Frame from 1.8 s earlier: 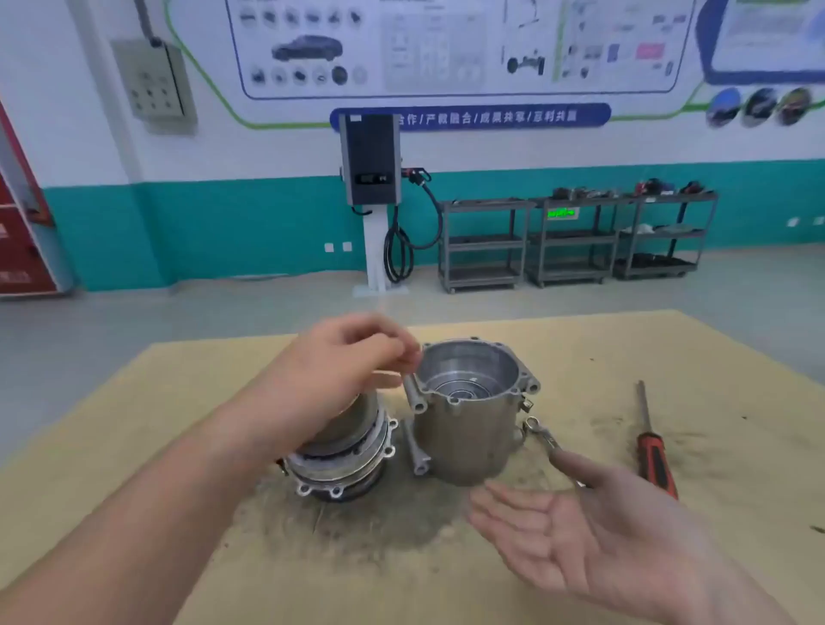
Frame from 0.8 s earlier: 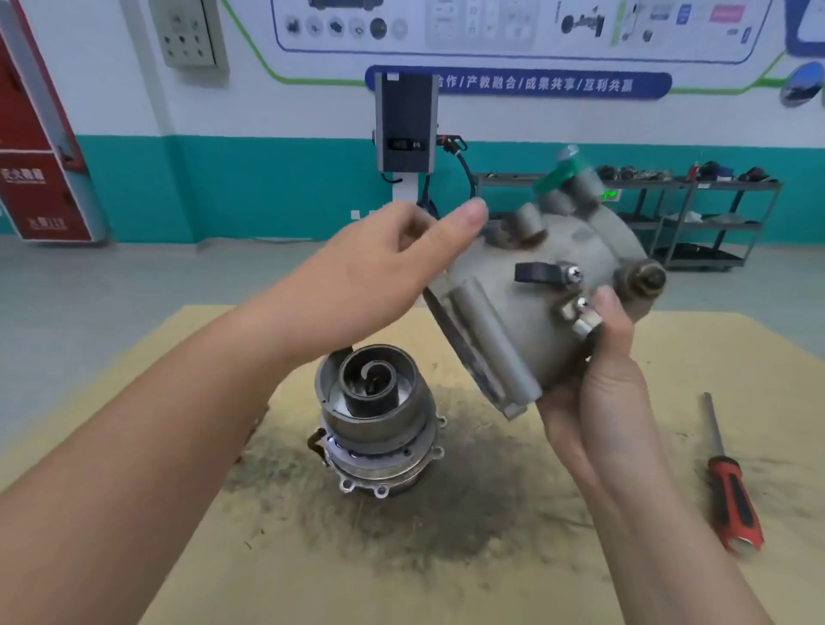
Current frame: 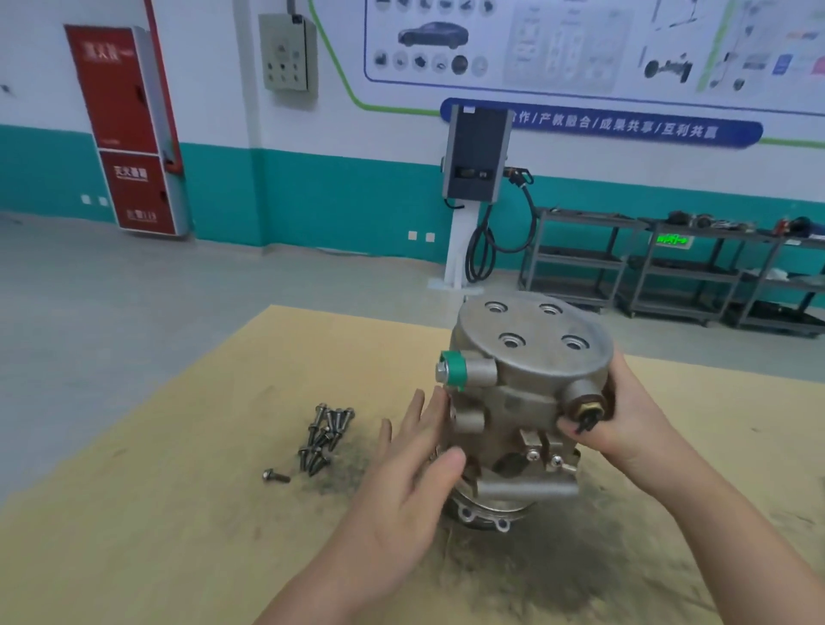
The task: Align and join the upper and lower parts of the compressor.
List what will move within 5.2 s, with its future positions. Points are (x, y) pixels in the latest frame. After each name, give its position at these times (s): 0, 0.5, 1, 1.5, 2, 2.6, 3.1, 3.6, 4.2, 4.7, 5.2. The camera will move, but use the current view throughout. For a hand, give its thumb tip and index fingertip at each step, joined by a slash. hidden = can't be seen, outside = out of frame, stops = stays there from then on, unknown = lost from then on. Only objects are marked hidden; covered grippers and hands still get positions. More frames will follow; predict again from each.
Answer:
silver compressor housing with green cap: (522, 393) (537, 392) (512, 371) (580, 406) (630, 438) (619, 436) (619, 446) (611, 447) (613, 449) (650, 399) (627, 393)
compressor scroll and pulley assembly: (487, 513) (498, 485) (500, 474) (542, 511) (595, 563) (582, 560) (588, 565) (594, 570) (590, 566) (592, 536) (575, 525)
left hand: (468, 449)/(467, 385) (544, 494)/(466, 376) (538, 472)/(452, 371) (592, 533)/(507, 396) (605, 530)/(539, 487) (518, 440)/(530, 434) (580, 490)/(483, 415) (630, 568)/(541, 446) (621, 553)/(548, 442) (640, 562)/(475, 399) (535, 466)/(536, 475)
right hand: (550, 442)/(552, 330) (649, 349)/(590, 333) (497, 328)/(553, 301) (596, 379)/(620, 334) (660, 388)/(651, 345) (689, 408)/(646, 334) (583, 374)/(708, 305) (629, 378)/(699, 365) (642, 380)/(727, 392) (753, 349)/outside (742, 349)/(779, 376)

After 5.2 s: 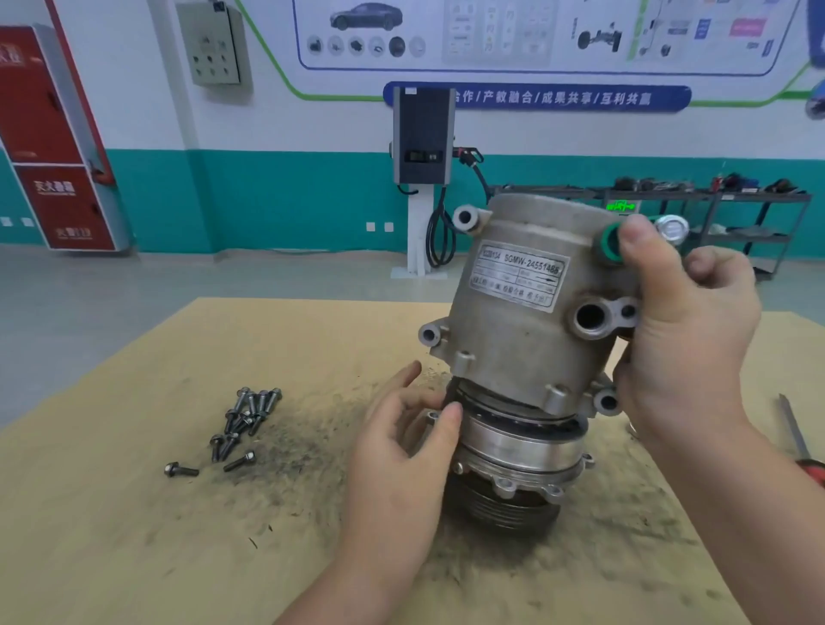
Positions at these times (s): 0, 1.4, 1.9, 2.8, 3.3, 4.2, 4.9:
silver compressor housing with green cap: (539, 307) (538, 367) (530, 360) (536, 372) (522, 367) (524, 369) (517, 366)
compressor scroll and pulley assembly: (511, 470) (518, 500) (510, 496) (510, 489) (510, 500) (516, 496) (503, 498)
left hand: (459, 411)/(458, 419) (506, 486)/(468, 390) (515, 491)/(469, 387) (585, 515)/(470, 381) (527, 492)/(471, 395) (556, 514)/(449, 452) (503, 486)/(469, 422)
right hand: (646, 224)/(695, 263) (616, 302)/(674, 317) (621, 290)/(663, 309) (573, 307)/(647, 308) (602, 297)/(653, 303) (597, 294)/(636, 289) (610, 298)/(657, 312)

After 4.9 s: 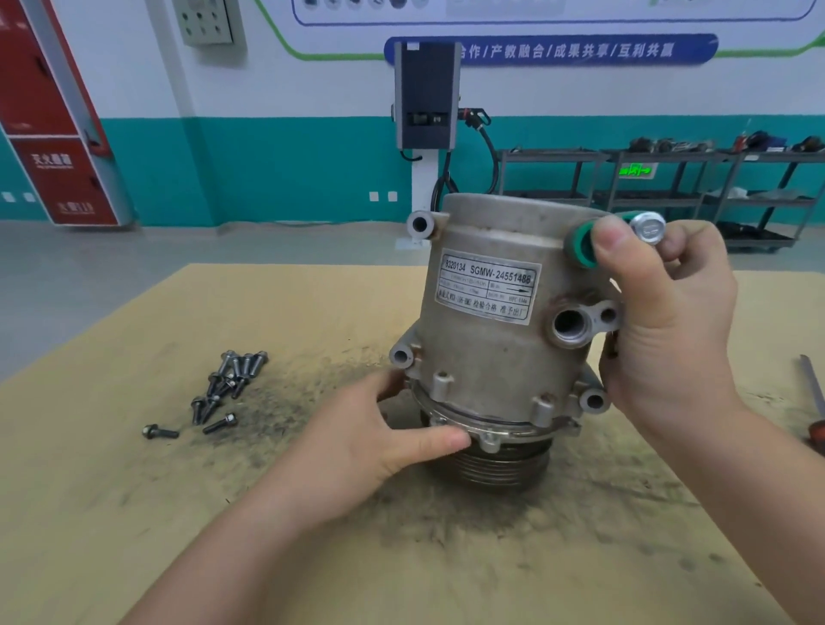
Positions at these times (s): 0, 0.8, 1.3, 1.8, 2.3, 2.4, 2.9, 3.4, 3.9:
left hand: (488, 442)/(456, 379) (418, 396)/(423, 357) (495, 449)/(454, 374) (503, 454)/(421, 378) (480, 439)/(455, 369) (480, 434)/(456, 371) (474, 443)/(412, 407) (456, 427)/(413, 435) (446, 401)/(402, 429)
right hand: (613, 224)/(669, 246) (622, 219)/(682, 241) (553, 240)/(660, 257) (543, 255)/(657, 259) (586, 245)/(660, 259) (579, 250)/(661, 260) (579, 243)/(638, 251) (579, 236)/(629, 244) (558, 240)/(626, 246)

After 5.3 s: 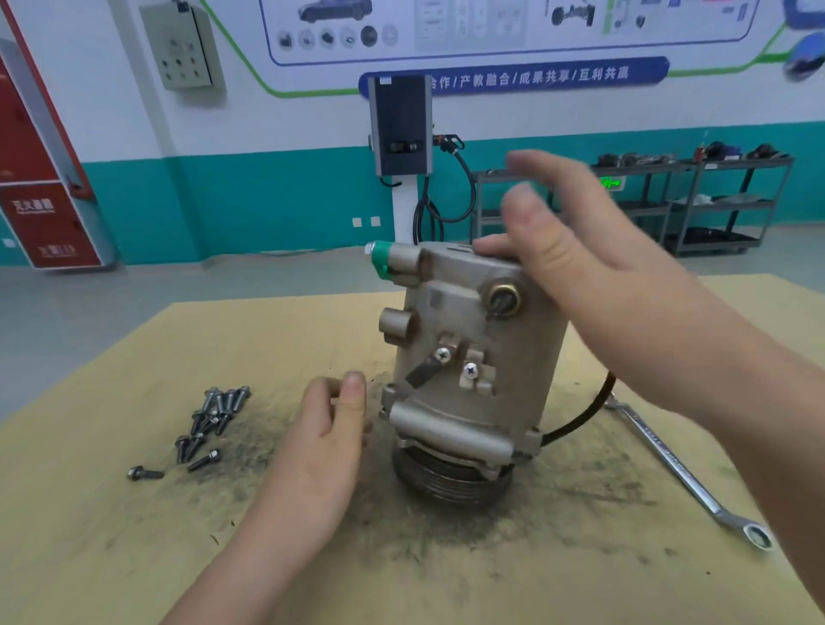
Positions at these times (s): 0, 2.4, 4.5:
silver compressor housing with green cap: (474, 354) hidden (414, 405)
compressor scroll and pulley assembly: (454, 477) hidden (418, 282)

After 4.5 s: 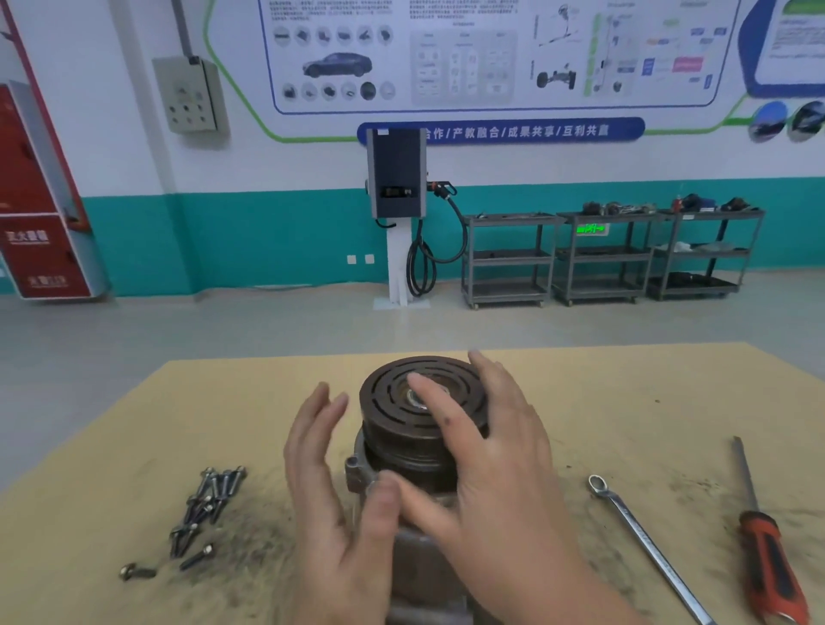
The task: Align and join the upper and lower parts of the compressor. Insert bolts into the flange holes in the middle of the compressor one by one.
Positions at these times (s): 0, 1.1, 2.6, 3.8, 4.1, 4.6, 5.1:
silver compressor housing with green cap: (419, 548) (431, 590) (414, 569) (419, 568) (417, 572) (425, 561) (433, 555)
compressor scroll and pulley assembly: (423, 419) (469, 396) (425, 426) (427, 426) (426, 427) (435, 422) (438, 416)
silver ring wrench: (651, 552) (651, 552) (575, 515) (516, 549) (514, 547) (526, 530) (532, 532)
steel flange bolt: (137, 572) (137, 572) (343, 481) (384, 475) (393, 476) stops
steel flange bolt: (197, 557) (197, 557) (197, 557) (197, 557) (219, 537) (259, 502) (367, 436)
left hand: (389, 463)/(351, 383) (450, 316)/(413, 282) (344, 481)/(350, 478) (369, 485)/(387, 460) (300, 471)/(304, 456) (266, 489)/(278, 481) (367, 444)/(379, 436)
right hand: (382, 469)/(411, 370) (399, 487)/(422, 387) (529, 458)/(539, 469) (430, 571)/(484, 465) (441, 571)/(485, 478) (464, 561)/(501, 443) (479, 555)/(506, 439)

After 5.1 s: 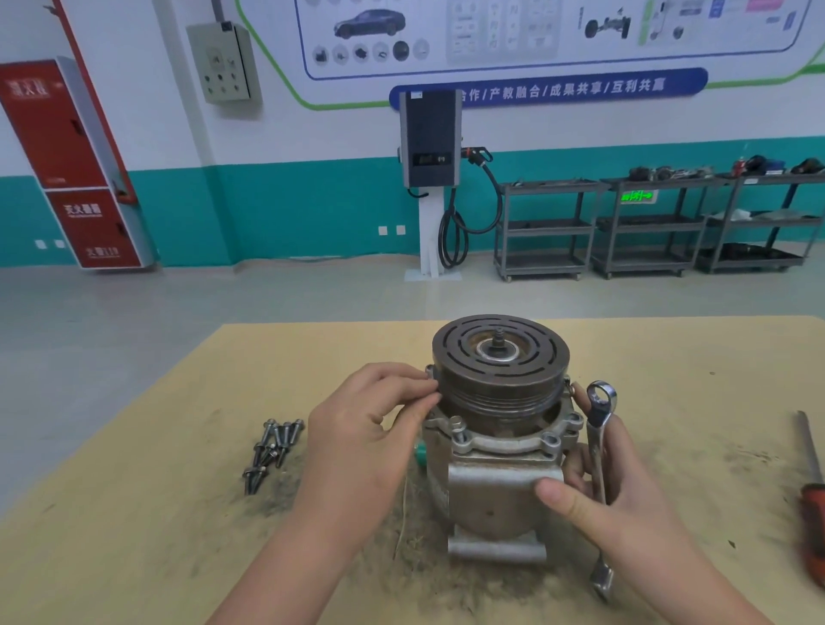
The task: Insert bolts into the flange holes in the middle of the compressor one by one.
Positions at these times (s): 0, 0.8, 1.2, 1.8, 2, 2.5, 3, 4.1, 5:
silver compressor housing with green cap: (496, 500) (498, 500) (500, 500) (507, 507) (509, 511) (511, 507) (508, 510) (510, 508) (530, 508)
compressor scroll and pulley assembly: (500, 374) (502, 373) (499, 374) (511, 380) (511, 382) (515, 380) (511, 380) (519, 381) (539, 379)
silver ring wrench: (599, 483) (631, 469) (578, 445) (647, 470) (637, 478) (633, 481) (631, 480) (627, 477) (700, 470)
steel flange bolt: (431, 390) (460, 435) stops
steel flange bolt: hidden hidden hidden hidden hidden (287, 470) (419, 377) (439, 410) (439, 410)
steel flange bolt: hidden hidden hidden hidden hidden hidden hidden (292, 514) (471, 398)
left hand: (429, 399)/(443, 391) (447, 417)/(413, 413) (431, 413)/(415, 443) (368, 409)/(371, 448) (265, 464)/(246, 455) (291, 480)/(291, 474) (415, 365)/(417, 361) (375, 435)/(396, 398) (458, 398)/(475, 398)
right hand: (544, 502)/(568, 397) (550, 470)/(576, 390) (514, 477)/(543, 457) (569, 482)/(613, 401) (552, 514)/(585, 389) (543, 478)/(576, 394) (552, 492)/(571, 388) (558, 523)/(569, 383) (624, 481)/(605, 406)

